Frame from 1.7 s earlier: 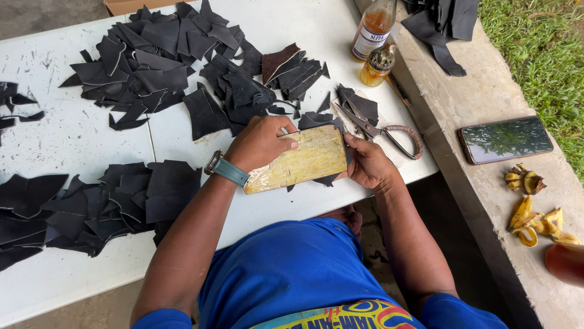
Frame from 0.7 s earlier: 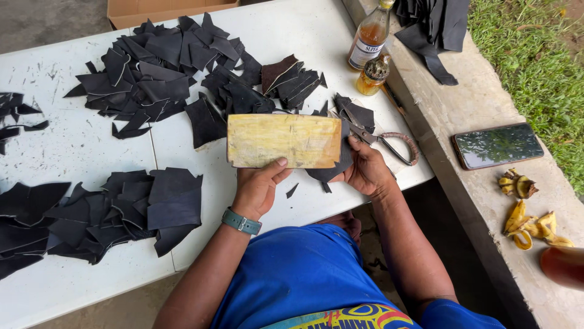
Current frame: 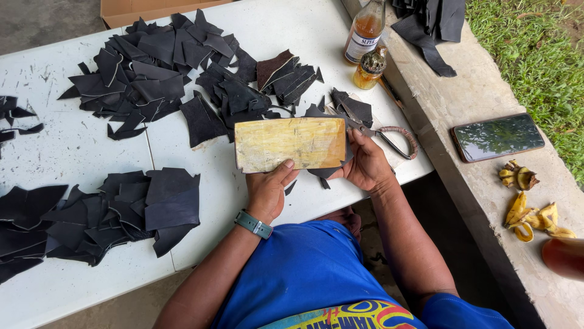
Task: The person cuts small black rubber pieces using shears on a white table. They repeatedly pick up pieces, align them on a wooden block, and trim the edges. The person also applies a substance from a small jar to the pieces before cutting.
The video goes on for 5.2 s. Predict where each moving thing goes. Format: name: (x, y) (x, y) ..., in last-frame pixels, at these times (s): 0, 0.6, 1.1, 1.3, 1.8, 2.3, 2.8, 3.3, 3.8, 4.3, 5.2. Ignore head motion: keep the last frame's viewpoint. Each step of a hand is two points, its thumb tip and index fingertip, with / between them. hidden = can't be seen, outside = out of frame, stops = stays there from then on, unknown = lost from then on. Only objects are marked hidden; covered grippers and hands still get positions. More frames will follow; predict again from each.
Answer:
yellow rectangular wooden block: (290, 144) (290, 145) (290, 144) (261, 136) (241, 204) stops
large seamed black rubber piece: (327, 163) (325, 164) (326, 163) (327, 144) (295, 178) (294, 168) (297, 168) (292, 167) (292, 157) (290, 155) (279, 149)
left hand: (290, 162)/(283, 149) (290, 164)/(284, 150) (288, 162)/(281, 148) (247, 151)/(242, 139) (269, 161)/(273, 145) (284, 159)/(293, 152) (287, 153)/(293, 149) (283, 149)/(288, 151) (285, 163)/(287, 150) (288, 162)/(284, 157) (275, 173)/(279, 162)
right hand: (358, 129)/(328, 132) (334, 157)/(328, 127) (334, 156)/(327, 129) (333, 160)/(327, 130) (304, 190)/(294, 160) (304, 155)/(301, 150) (304, 151)/(303, 147) (295, 149)/(298, 148) (304, 163)/(300, 158) (299, 165)/(303, 166) (293, 171)/(288, 161)

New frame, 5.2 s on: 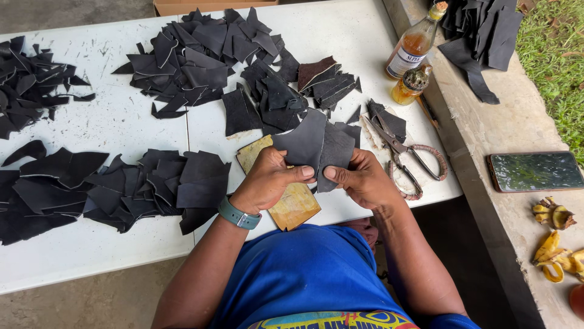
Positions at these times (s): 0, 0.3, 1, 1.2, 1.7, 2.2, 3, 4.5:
large seamed black rubber piece: (317, 148) (317, 152) (318, 144) (316, 153) (310, 152) (301, 157) (288, 165) outside
left hand: (310, 170)/(315, 160) (311, 175)/(316, 157) (314, 164)/(310, 155) (300, 154)/(307, 158) (309, 162)/(310, 150) (300, 158)/(301, 148) (290, 165)/(287, 156) (23, 187)/outside
right hand: (328, 171)/(322, 161) (328, 175)/(322, 164) (320, 164)/(321, 162) (321, 175)/(317, 168) (325, 165)/(321, 157) (314, 166)/(310, 160) (318, 169)/(320, 147) (326, 179)/(326, 165)

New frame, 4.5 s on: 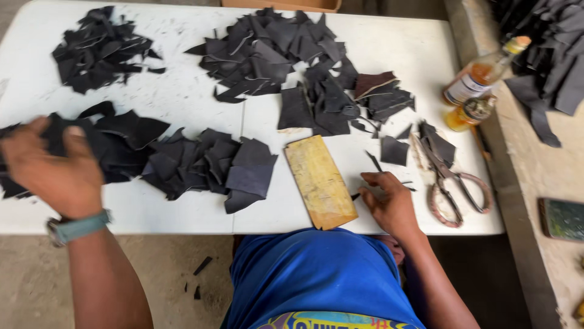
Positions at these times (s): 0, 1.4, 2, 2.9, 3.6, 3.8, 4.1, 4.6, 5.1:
yellow rectangular wooden block: (320, 182) (320, 182) (342, 176) (349, 181) stops
large seamed black rubber piece: (53, 137) (91, 145) stops
four-sided black rubber piece: (295, 110) (330, 149) (322, 152) (343, 162) (323, 157) (328, 160) stops
pointed black rubber piece: hidden hidden hidden (349, 185) (372, 165) (363, 164) (358, 163) (353, 166) (352, 167)
left hand: (86, 143)/(60, 131) (315, 157)/(323, 141) (282, 149)/(298, 150) (344, 174)/(350, 171) (331, 165)/(334, 151) stops
right hand: (363, 190)/(365, 176) (354, 176)/(356, 157) (320, 221)/(334, 191) (358, 189)/(363, 166) (374, 170)/(369, 154) (364, 167)/(358, 154) (367, 167)/(356, 151) (363, 166)/(353, 153) (364, 166)/(349, 155)

